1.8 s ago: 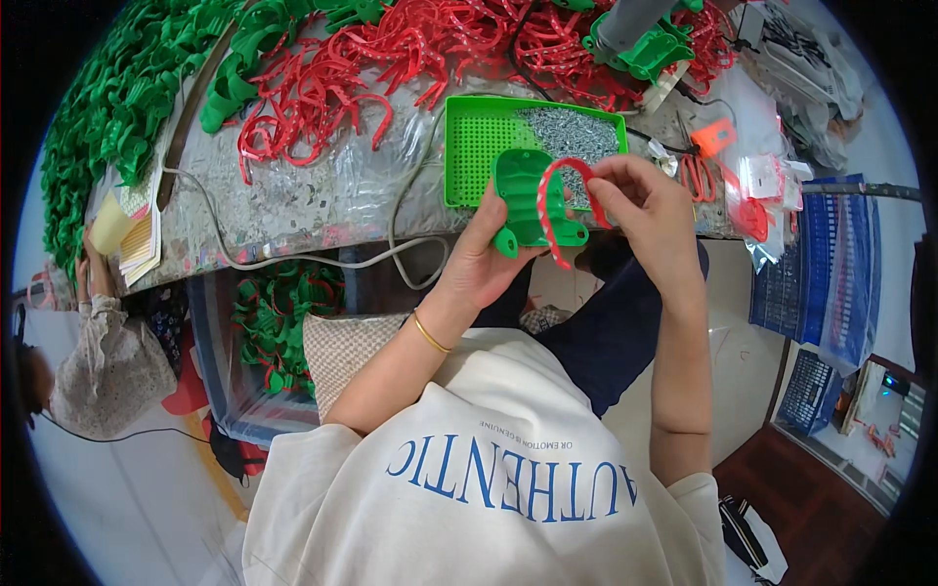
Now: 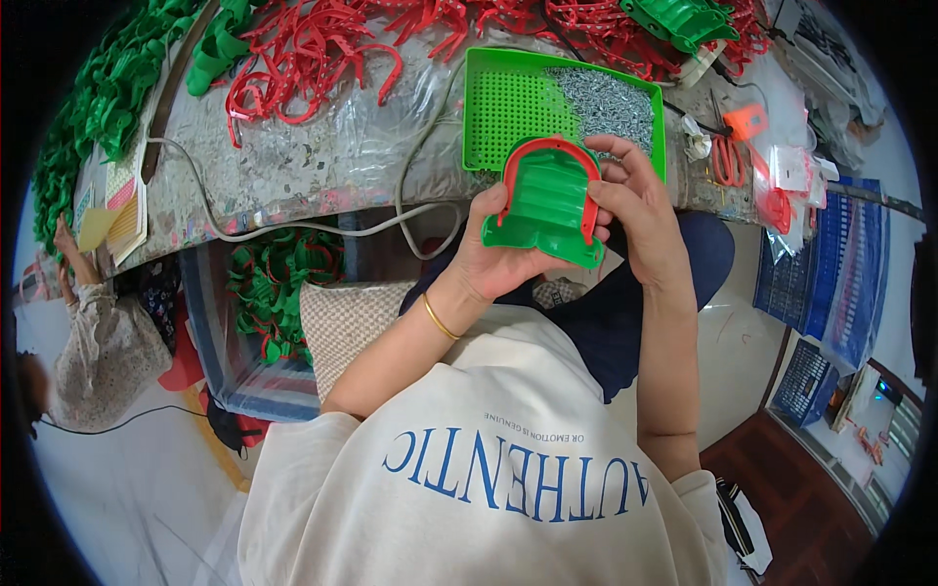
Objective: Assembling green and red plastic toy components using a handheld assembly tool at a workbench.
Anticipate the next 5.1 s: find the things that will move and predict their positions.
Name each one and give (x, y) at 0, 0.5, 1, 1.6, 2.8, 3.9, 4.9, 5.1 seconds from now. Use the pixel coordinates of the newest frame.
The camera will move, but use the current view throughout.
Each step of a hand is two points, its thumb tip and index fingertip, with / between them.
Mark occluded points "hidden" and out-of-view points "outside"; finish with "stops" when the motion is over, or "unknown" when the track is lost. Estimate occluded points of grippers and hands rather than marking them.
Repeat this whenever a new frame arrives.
green plastic toy shell: (545, 205) (531, 201) (540, 224) (539, 230) stops
red U-shaped toy teeth piece: (553, 144) (534, 147) (544, 174) (544, 180) (541, 181) (543, 183) stops
gray electric screwdriver: outside outside outside (721, 78) (675, 84) (703, 137) (694, 80) (681, 82)
left hand: (493, 174)/(587, 181) (484, 187)/(559, 167) (504, 208)/(552, 173) (498, 208)/(572, 209) (495, 213)/(569, 214) stops
right hand: (593, 182)/(585, 147) (588, 167)/(585, 135) outside (640, 43)/(651, 35) (600, 65)/(606, 59) (608, 102)/(607, 84) (621, 60)/(629, 51) (608, 67)/(613, 58)

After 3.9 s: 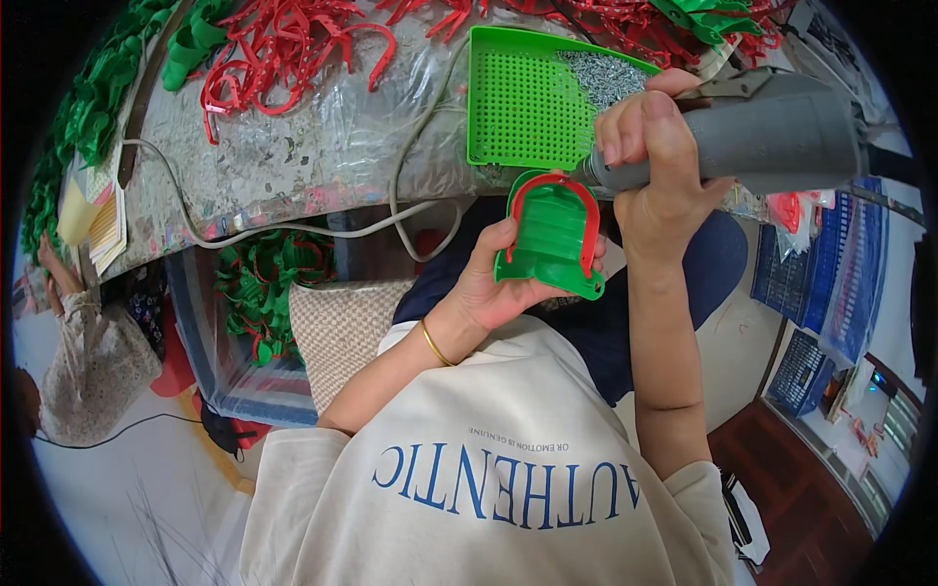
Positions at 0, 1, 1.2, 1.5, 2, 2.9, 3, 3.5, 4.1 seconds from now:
red U-shaped toy teeth piece: (555, 179) (553, 184) (557, 183) (555, 184) (554, 182) (547, 187) (547, 190) (549, 185) (545, 196)
gray electric screwdriver: (740, 139) (724, 74) (708, 74) (703, 74) (736, 92) (747, 241) (747, 252) (745, 280) (742, 94)
left hand: (503, 211)/(585, 214) (500, 214)/(576, 218) (504, 213)/(577, 218) (505, 212)/(576, 218) (505, 209)/(574, 215) (500, 221)/(560, 212) (500, 224)/(558, 213) (499, 221)/(556, 209) (507, 232)/(566, 224)
right hand: (649, 94)/(644, 72) (650, 46)/(658, 37) (633, 53)/(637, 43) (628, 54)/(632, 44) (689, 63)/(691, 39) (673, 226)/(666, 186) (677, 231)/(668, 193) (665, 240)/(664, 210) (667, 68)/(671, 52)

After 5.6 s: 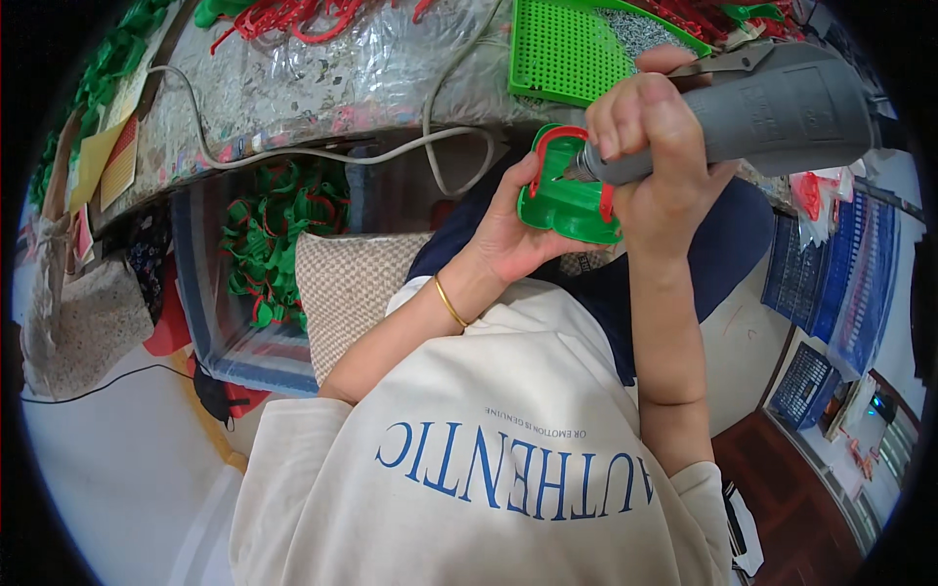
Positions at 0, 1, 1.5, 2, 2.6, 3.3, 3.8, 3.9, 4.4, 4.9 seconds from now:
green plastic toy shell: (566, 190) (555, 202) (409, 206) hidden hidden hidden hidden hidden hidden hidden
red U-shaped toy teeth piece: (564, 132) (552, 141) (403, 152) hidden hidden hidden hidden hidden hidden hidden
gray electric screwdriver: (740, 120) (692, 140) hidden hidden hidden hidden hidden hidden hidden hidden
green plastic toy shell: outside outside outside outside outside (440, 114) (426, 115) (418, 113) (419, 93) (466, 85)
red U-shaped toy teeth piece: hidden hidden hidden hidden hidden hidden outside outside outside (464, 3)
left hand: (525, 146)/(586, 155) (531, 158)/(584, 162) (358, 200)/(430, 165) (281, 199)/(266, 182) outside (354, 98)/(412, 65) (354, 117)/(438, 81) (352, 113)/(439, 77) (380, 106)/(427, 63) (453, 80)/(450, 47)
right hand: (661, 87)/(645, 53) (613, 111)/(601, 84) (803, 39)/outside unknown

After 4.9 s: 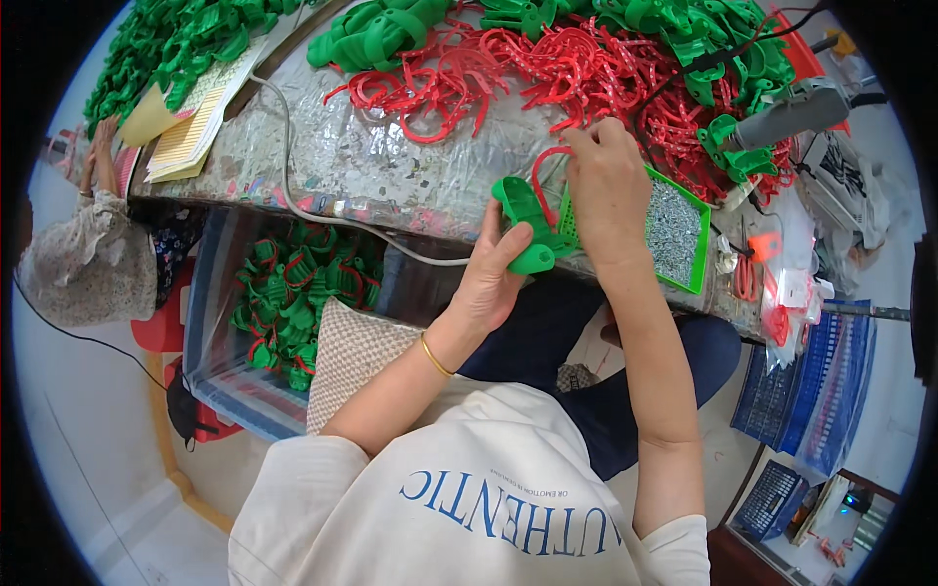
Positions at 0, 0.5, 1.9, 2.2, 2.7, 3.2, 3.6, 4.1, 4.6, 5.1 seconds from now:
gray electric screwdriver: (791, 117) (791, 117) (791, 117) (791, 117) (791, 117) (791, 117) (791, 117) (791, 117) (791, 117) (770, 116)
green plastic toy shell: (529, 226) (522, 229) (644, 309) (660, 301) (663, 298) (658, 298) (655, 299) (643, 306) (625, 308) (624, 314)
red U-shaped toy teeth piece: (544, 157) (498, 170) (668, 264) (675, 258) (664, 256) (660, 258) (659, 262) (649, 266) (632, 267) (629, 279)
left hand: (527, 225)/(522, 188) (489, 205)/(529, 188) (627, 304)/(641, 269) (644, 296)/(652, 261) (651, 299)/(652, 257) (648, 310)/(639, 253) (656, 325)/(640, 252) (634, 298)/(638, 266) (598, 285)/(640, 300) (598, 303)/(638, 309)
right hand: (576, 157)/(566, 136) (516, 199)/(515, 177) (676, 300)/(670, 294) (679, 296)/(676, 292) (675, 294)/(672, 291) (666, 293)/(665, 289) (662, 295)/(661, 292) (658, 307)/(661, 296) (650, 311)/(644, 276) (792, 125)/(799, 113)

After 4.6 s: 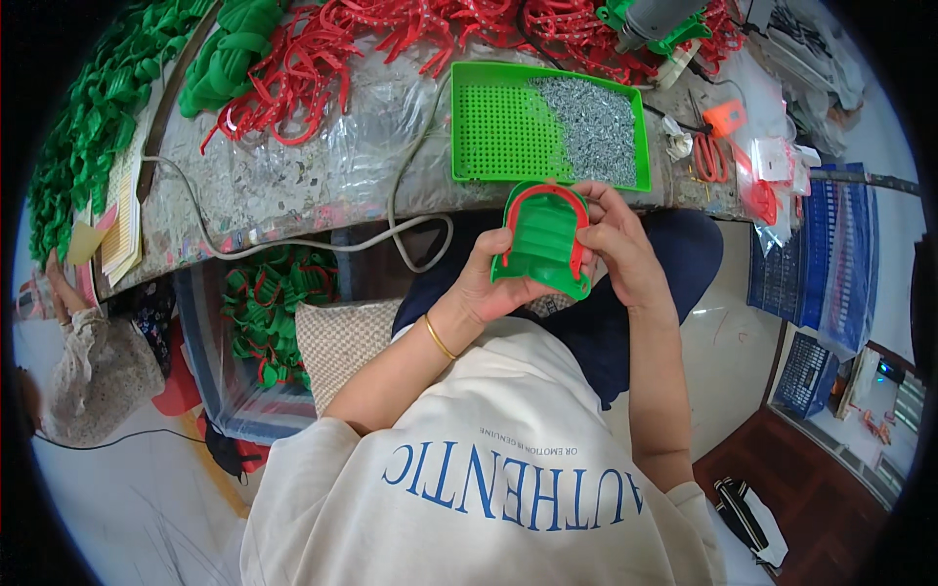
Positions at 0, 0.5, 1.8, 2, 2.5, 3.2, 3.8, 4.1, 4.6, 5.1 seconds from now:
gray electric screwdriver: (657, 18) outside (644, 96) (640, 96) (633, 97) (641, 133) (629, 144) (643, 124) (639, 104) (630, 106)
green plastic toy shell: (544, 242) (543, 250) (524, 246) (525, 244) (523, 244) (527, 246) (527, 248) (522, 251) (522, 246) (517, 243)
red U-shaped toy teeth piece: (548, 189) (546, 204) (527, 201) (527, 200) (526, 200) (529, 200) (529, 199) (524, 205) (525, 200) (520, 198)
left hand: (504, 226)/(573, 220) (508, 246)/(573, 231) (490, 231)/(550, 229) (490, 233)/(551, 228) (489, 228)/(551, 227) (492, 230)/(553, 226) (489, 231)/(560, 232) (489, 235)/(553, 233) (486, 231)/(549, 227) (479, 226)/(545, 225)
right hand: (583, 233)/(570, 193) outside (577, 95)/(589, 78) (574, 98)/(585, 80) (573, 98)/(584, 84) (570, 126)/(580, 101) (578, 137)/(587, 101) (627, 122)/(628, 76) (581, 101)/(593, 83) (576, 103)/(588, 88)

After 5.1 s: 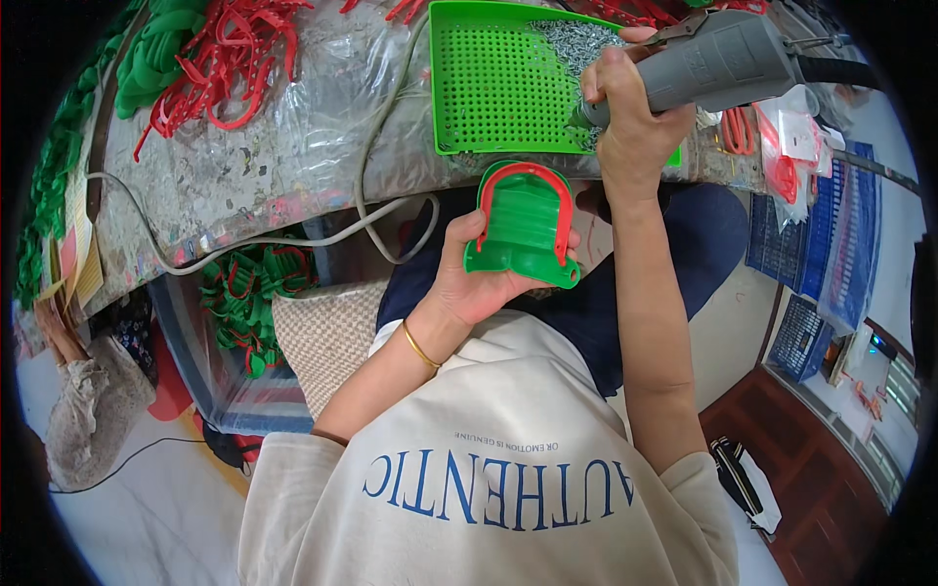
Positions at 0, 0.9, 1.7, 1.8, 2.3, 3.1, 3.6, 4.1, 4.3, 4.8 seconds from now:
gray electric screwdriver: (699, 69) (763, 234) hidden hidden (713, 64) (748, 66) (749, 77) (746, 103) (739, 128) hidden
green plastic toy shell: (523, 224) (530, 225) (533, 196) (519, 205) (494, 167) (503, 165) (510, 191) (506, 209) (504, 215) (489, 200)
red U-shaped toy teeth piece: (526, 167) (535, 164) (527, 121) (516, 126) (490, 97) (494, 96) (487, 118) (485, 128) stops
left hand: (475, 206)/(557, 199) (481, 201)/(553, 192) (489, 177)/(570, 173) (465, 183)/(558, 175) (417, 149)/(525, 132) (432, 146)/(535, 134) (455, 157)/(535, 138) (456, 163)/(538, 139) (458, 169)/(533, 149) (437, 180)/(502, 149)
right hand: (608, 51)/(624, 34) (654, 210)/(668, 149) (843, 325)/(899, 215) unknown

